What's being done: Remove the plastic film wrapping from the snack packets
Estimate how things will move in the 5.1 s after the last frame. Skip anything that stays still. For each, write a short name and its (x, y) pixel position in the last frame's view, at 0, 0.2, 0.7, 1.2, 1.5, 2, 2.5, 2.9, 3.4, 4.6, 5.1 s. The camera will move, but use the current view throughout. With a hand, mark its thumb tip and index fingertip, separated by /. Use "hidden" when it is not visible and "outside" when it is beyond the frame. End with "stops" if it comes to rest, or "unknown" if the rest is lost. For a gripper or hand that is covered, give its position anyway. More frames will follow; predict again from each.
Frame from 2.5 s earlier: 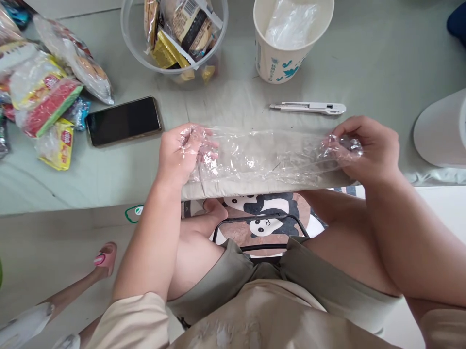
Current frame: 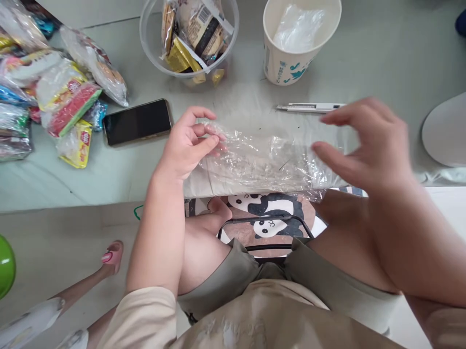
clear plastic film sheet: (262, 163) (255, 165) (260, 147) (260, 144) (269, 165) (263, 154) (273, 143) (265, 150) (267, 148) (273, 157) (325, 139)
left hand: (219, 139)/(211, 121) (221, 146)/(212, 125) (172, 100)/(184, 117) (256, 147)/(221, 113) (232, 148)/(224, 133) (253, 152)/(257, 154) (223, 137)/(219, 147) (256, 140)/(253, 152) (243, 129)/(238, 132) (247, 191)/(249, 170) (239, 229)/(256, 232)
right hand: (307, 147)/(313, 123) (261, 153)/(265, 132) (277, 135)/(291, 159) (294, 126)/(289, 150) (301, 133)/(296, 155) (298, 136)/(289, 159) (309, 124)/(300, 149) (301, 128)/(292, 152) (303, 126)/(292, 150) (310, 191)/(313, 186) unknown

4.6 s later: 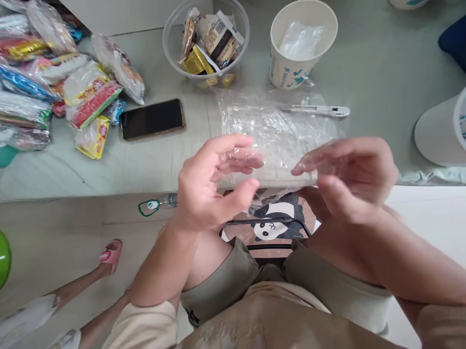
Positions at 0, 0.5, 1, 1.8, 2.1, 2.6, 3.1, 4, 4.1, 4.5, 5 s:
clear plastic film sheet: (280, 141) (322, 122) (285, 212) (270, 143) (267, 145) (266, 153) (267, 162) (269, 160) (271, 154) (269, 137) (290, 29)
left hand: (256, 171)/(260, 150) (248, 206)/(270, 184) (245, 161)/(238, 170) (251, 133)/(251, 139) (255, 140)/(253, 140) (243, 135)/(249, 143) (256, 151)/(261, 119) (272, 147)/(272, 145) (274, 138)/(268, 154) (272, 146)/(267, 138) (260, 137)/(258, 140)

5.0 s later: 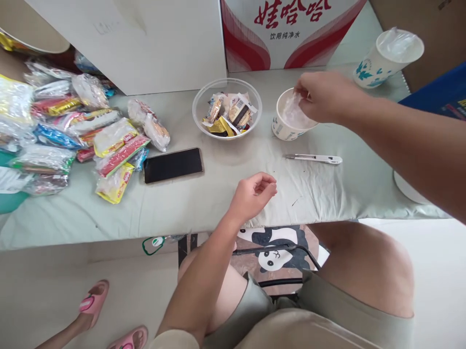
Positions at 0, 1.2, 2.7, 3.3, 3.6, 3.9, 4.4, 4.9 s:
clear plastic film sheet: (295, 107) hidden (302, 115) stops
clear plastic film wrapping: (157, 133) (157, 133) (272, 165) (277, 166) (260, 156) (249, 156) (284, 174) (258, 176)
pair of small biscuit packets with blue lettering: (157, 133) (157, 133) (272, 166) (276, 167) (259, 157) (249, 157) (282, 177) (254, 164)
white utility knife: (315, 158) (315, 158) (337, 160) (299, 174) (287, 182) (308, 167) (331, 166) (331, 166)
left hand: (278, 185)/(275, 186) (168, 169)/(180, 177) (292, 168)/(276, 150) (290, 165)/(278, 153) (270, 157)/(256, 149) (251, 156)/(244, 149) (290, 172)/(289, 164) (261, 157)/(252, 153)

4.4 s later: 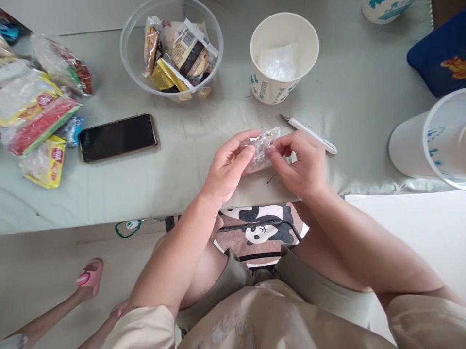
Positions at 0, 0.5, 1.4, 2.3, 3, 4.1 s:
clear plastic film wrapping: (261, 150) (231, 154) (269, 162) (268, 151) (257, 145) (265, 157)
pair of small biscuit packets with blue lettering: (258, 153) (225, 139) (259, 173) (258, 160) (237, 152) (235, 162)
left hand: (255, 145)/(258, 135) (219, 125)/(213, 121) (257, 191)/(264, 143) (275, 167)/(261, 141) (234, 141)/(229, 131) (222, 125)/(221, 144)
right hand: (269, 152)/(272, 152) (256, 193)/(257, 193) (309, 119)/(306, 126) (268, 156)/(273, 166) (299, 135)/(303, 127) (312, 123)/(289, 148)

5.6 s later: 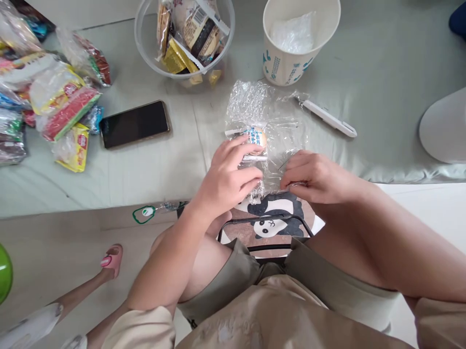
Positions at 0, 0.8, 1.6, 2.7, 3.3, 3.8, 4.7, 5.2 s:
clear plastic film wrapping: (265, 141) (270, 144) (241, 143) (246, 154) stops
pair of small biscuit packets with blue lettering: (249, 142) (254, 149) (249, 145) (251, 147) (254, 138) (307, 117) (178, 30) (181, 11)
left hand: (255, 177)/(259, 182) (255, 158)/(248, 143) (182, 123)/(183, 135) (240, 166)/(243, 139) (239, 141)/(251, 131) (248, 157)/(246, 128) (249, 164)/(250, 143) (250, 164)/(251, 141)
right hand: (286, 181)/(283, 194) (287, 144)/(275, 146) (272, 147)/(262, 118) (272, 150)/(262, 125) (260, 149)/(253, 132) (288, 132)/(292, 110) (183, 1)/outside outside

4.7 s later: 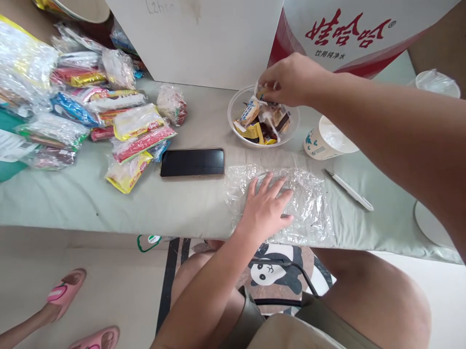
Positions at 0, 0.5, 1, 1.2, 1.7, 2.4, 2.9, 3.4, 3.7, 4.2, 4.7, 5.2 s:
clear plastic film wrapping: (280, 202) (280, 202) (284, 192) (303, 187) (340, 195) (311, 197) (289, 192) (292, 189) (291, 203) (279, 214) (281, 212) (283, 218)
pair of small biscuit packets with blue lettering: (253, 107) (259, 100) stops
left hand: (290, 213)/(290, 194) (290, 213)/(292, 193) (296, 204)/(295, 173) (279, 179)/(271, 156) (294, 186)/(276, 150) (269, 160)/(259, 164) (260, 153)/(243, 157) (269, 169)/(253, 164) (262, 175)/(247, 178) (248, 206)/(232, 206) (243, 219)/(248, 216) (230, 247)/(236, 243)
right hand: (266, 96)/(261, 86) (293, 82)/(278, 72) (326, 221)/(334, 192) (356, 202)/(367, 176) (383, 199)/(421, 191) (385, 177)/(404, 165) (337, 188)/(340, 185) (338, 186)/(337, 190) (345, 191)/(348, 201) (327, 214)/(327, 219) (319, 219)/(318, 216) (332, 216)/(326, 220)

